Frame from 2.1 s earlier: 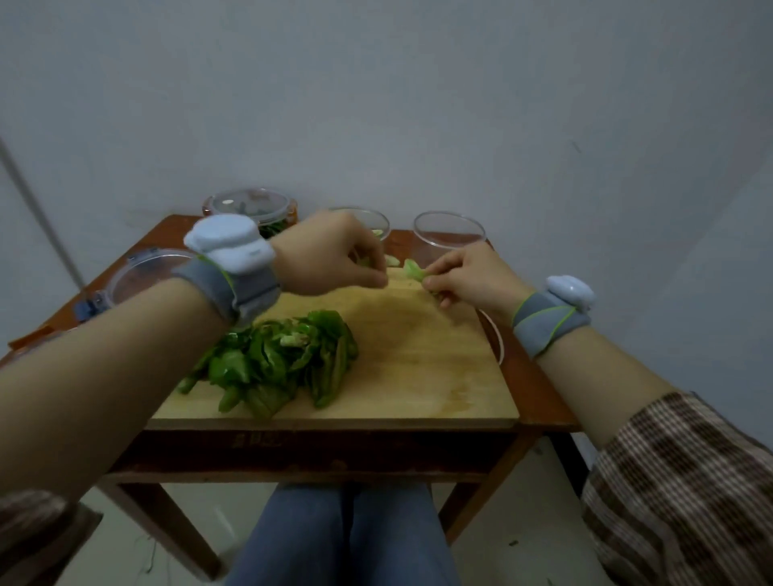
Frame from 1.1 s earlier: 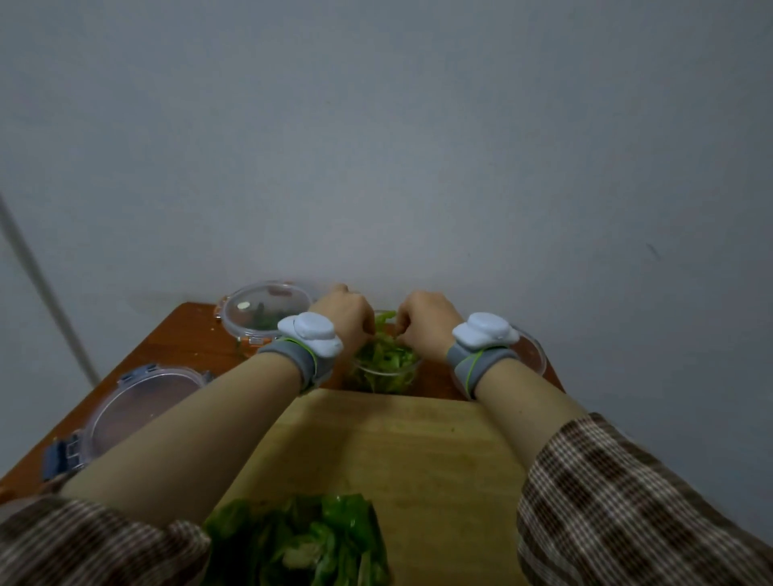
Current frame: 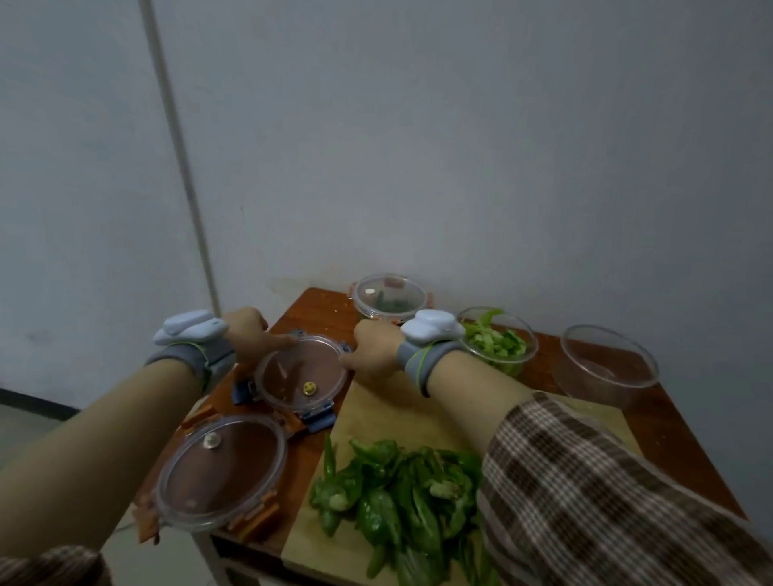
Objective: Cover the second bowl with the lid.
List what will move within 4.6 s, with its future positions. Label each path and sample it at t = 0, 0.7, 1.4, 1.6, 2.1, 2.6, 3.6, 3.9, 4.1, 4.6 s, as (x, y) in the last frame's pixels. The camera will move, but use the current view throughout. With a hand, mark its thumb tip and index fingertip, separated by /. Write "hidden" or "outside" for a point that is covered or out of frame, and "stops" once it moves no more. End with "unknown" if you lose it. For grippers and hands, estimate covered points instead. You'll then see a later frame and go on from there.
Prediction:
clear lid with blue clips: (303, 375) (321, 278) (521, 296) (527, 308) (497, 316) (492, 329) (497, 329) stops
left hand: (299, 338)/(267, 346) (300, 247)/(297, 244) (487, 268)/(495, 273) (499, 281)/(501, 288) (469, 298)/(455, 324) (472, 309)/(439, 309) (480, 315)/(448, 330) (477, 315)/(449, 324) (479, 316)/(450, 330) (473, 316)/(450, 333)
right hand: (342, 353)/(369, 362) (349, 266)/(372, 269) (571, 273)/(544, 290) (550, 288)/(538, 292) (514, 292)/(512, 285) (512, 305)/(516, 307) (525, 309)/(536, 304) (525, 324)/(547, 341) (523, 325)/(536, 336) (520, 328)/(530, 338)

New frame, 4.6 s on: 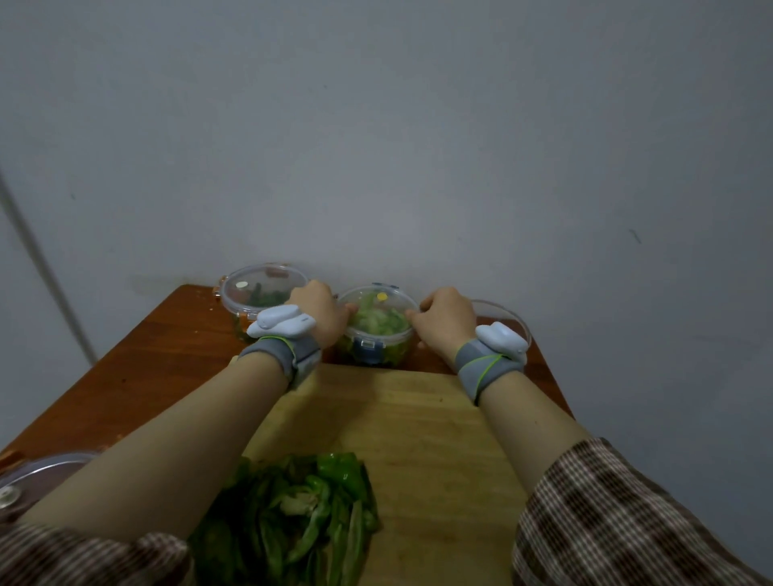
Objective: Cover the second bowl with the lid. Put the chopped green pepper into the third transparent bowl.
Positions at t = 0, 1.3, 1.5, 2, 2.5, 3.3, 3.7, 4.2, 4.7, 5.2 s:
clear lid with blue clips: (378, 312) (376, 303) (375, 304) (367, 299) stops
transparent bowl of lettuce: (378, 332) (375, 321) (375, 322) (367, 319) stops
transparent lidless bowl: (494, 332) (494, 332) (494, 332) (494, 332) (494, 332) (458, 332) stops
chopped green pepper: (287, 517) (287, 517) (287, 517) (287, 517) (287, 517) (287, 517) (287, 517) (268, 517) (384, 404) (474, 297)
left hand: (354, 302)/(330, 322) (351, 302)/(328, 315) (350, 303)/(327, 317) (341, 302)/(332, 320) (333, 281)/(319, 304) (435, 333)/(436, 304) (330, 407)/(332, 390) (270, 471)/(270, 453) (330, 393)/(328, 389) (449, 303)/(443, 283)
right hand: (401, 310)/(414, 318) (404, 295)/(416, 297) (406, 295)/(416, 299) (399, 293)/(411, 298) (428, 279)/(433, 289) (488, 315)/(497, 325) (365, 458)/(359, 413) (325, 470)/(325, 445) (378, 412)/(369, 398) (474, 304)/(475, 297)

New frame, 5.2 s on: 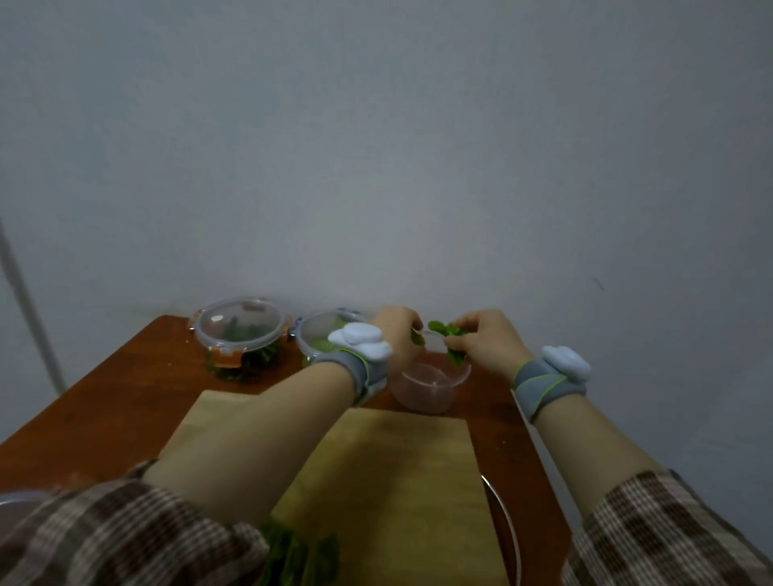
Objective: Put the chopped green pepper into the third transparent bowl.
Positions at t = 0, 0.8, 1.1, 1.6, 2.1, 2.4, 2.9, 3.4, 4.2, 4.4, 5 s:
chopped green pepper: (444, 336) (229, 565) (229, 565) (250, 549) (341, 488) (372, 436) (448, 338) (439, 355) (430, 385) (430, 385) (232, 557)
left hand: (420, 342)/(417, 321) (354, 374)/(361, 369) (198, 450)/(144, 469) (215, 514)/(205, 500) (211, 471)/(220, 459) (305, 404)/(307, 392) (423, 335)/(423, 330) (434, 357)/(425, 362) (390, 358)/(396, 359) (326, 413)/(329, 412) (249, 486)/(239, 468)
right hand: (445, 342)/(446, 335) (372, 393)/(368, 388) (294, 574)/(300, 510) (301, 551)/(309, 517) (344, 494)/(335, 481) (379, 446)/(375, 431) (461, 341)/(465, 338) (453, 359)/(445, 357) (428, 345)/(426, 336) (367, 443)/(366, 421) (256, 543)/(265, 493)

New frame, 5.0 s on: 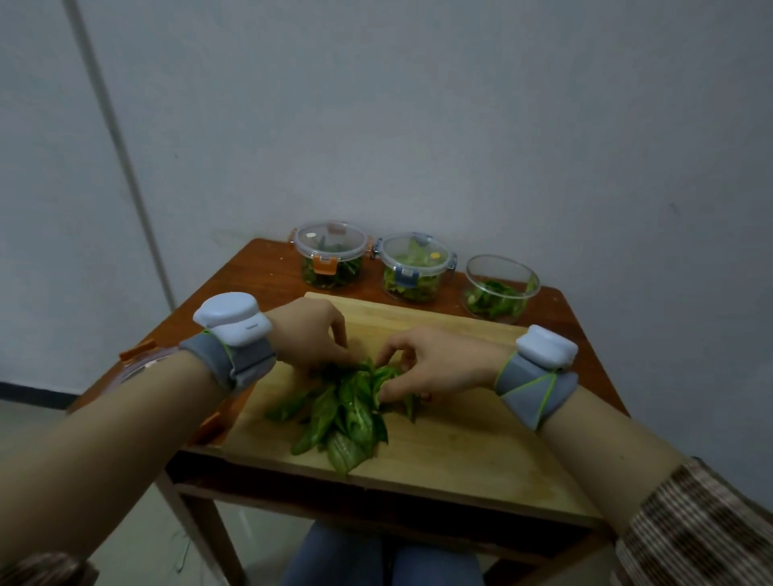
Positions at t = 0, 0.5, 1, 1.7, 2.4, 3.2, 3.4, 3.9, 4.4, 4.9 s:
chopped green pepper: (350, 405) (399, 376) (473, 291) (504, 281) (332, 417) (342, 412) (348, 404) (418, 342) (507, 247) (500, 273)
left hand: (360, 355)/(347, 346) (353, 353)/(357, 346) (438, 268)/(438, 263) (485, 271)/(488, 276) (421, 306)/(408, 307) (371, 360)/(362, 355) (367, 352)/(367, 348) (379, 321)/(383, 316) (459, 251)/(459, 246) (491, 262)/(492, 248)
right hand: (375, 389)/(373, 362) (400, 383)/(392, 359) (472, 306)/(471, 282) (509, 279)/(499, 274) (458, 309)/(455, 298) (347, 418)/(380, 413) (365, 404)/(377, 406) (422, 350)/(420, 339) (506, 257)/(510, 251) (505, 280)/(509, 269)

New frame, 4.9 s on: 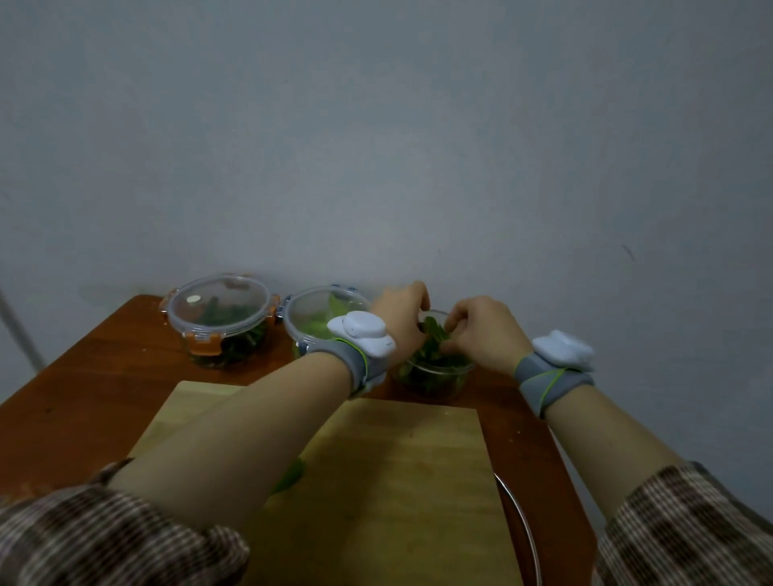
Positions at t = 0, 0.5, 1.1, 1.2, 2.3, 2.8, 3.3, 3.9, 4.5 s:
chopped green pepper: (435, 338) (435, 362) (435, 362) (435, 362) (324, 466) (430, 339) (439, 341) (435, 361) (435, 361)
left hand: (422, 327)/(424, 308) (420, 331)/(416, 339) (242, 457)/(223, 461) (223, 485)/(200, 489) (245, 489)/(249, 473) (381, 350)/(376, 345) (424, 339)/(432, 330) (421, 334)/(420, 330) (243, 444)/(252, 444)
right hand: (440, 347)/(446, 332) (446, 339)/(442, 335) (285, 508)/(280, 434) (243, 556)/(250, 453) (293, 511)/(304, 486) (425, 351)/(437, 341) (444, 341)/(445, 328) (450, 331)/(445, 323) (276, 505)/(282, 461)

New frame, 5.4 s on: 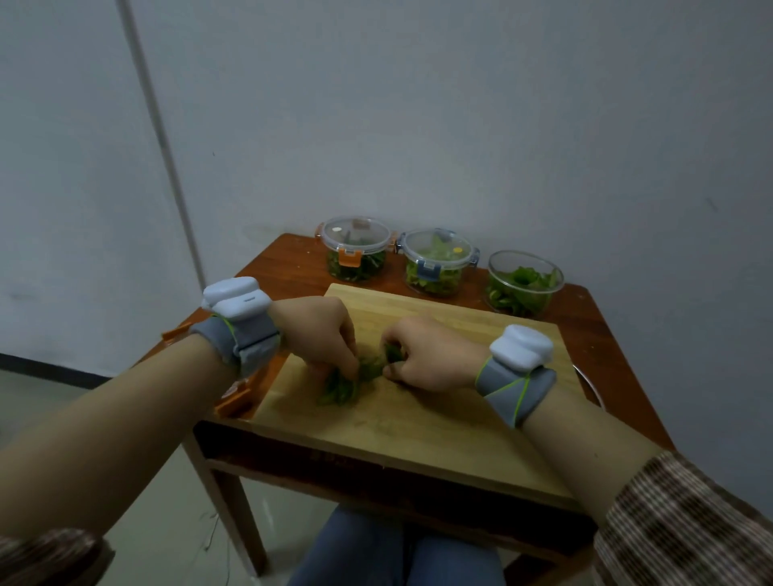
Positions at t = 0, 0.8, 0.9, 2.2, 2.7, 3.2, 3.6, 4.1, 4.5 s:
chopped green pepper: (365, 372) (513, 263) (524, 258) (534, 274) stops
left hand: (361, 365)/(358, 359) (499, 255)/(492, 257) (518, 249)/(509, 251) (457, 277)/(458, 279) (377, 382)/(355, 377) (450, 288)/(441, 290) (510, 255)/(518, 254) (506, 265)/(499, 275) (494, 246)/(500, 231)
right hand: (381, 363)/(387, 360) (527, 261)/(534, 267) (535, 254)/(543, 260) (496, 271)/(495, 267) (389, 352)/(393, 339) (472, 294)/(471, 287) (557, 264)/(553, 258) (542, 276)/(536, 280) (516, 254)/(516, 256)

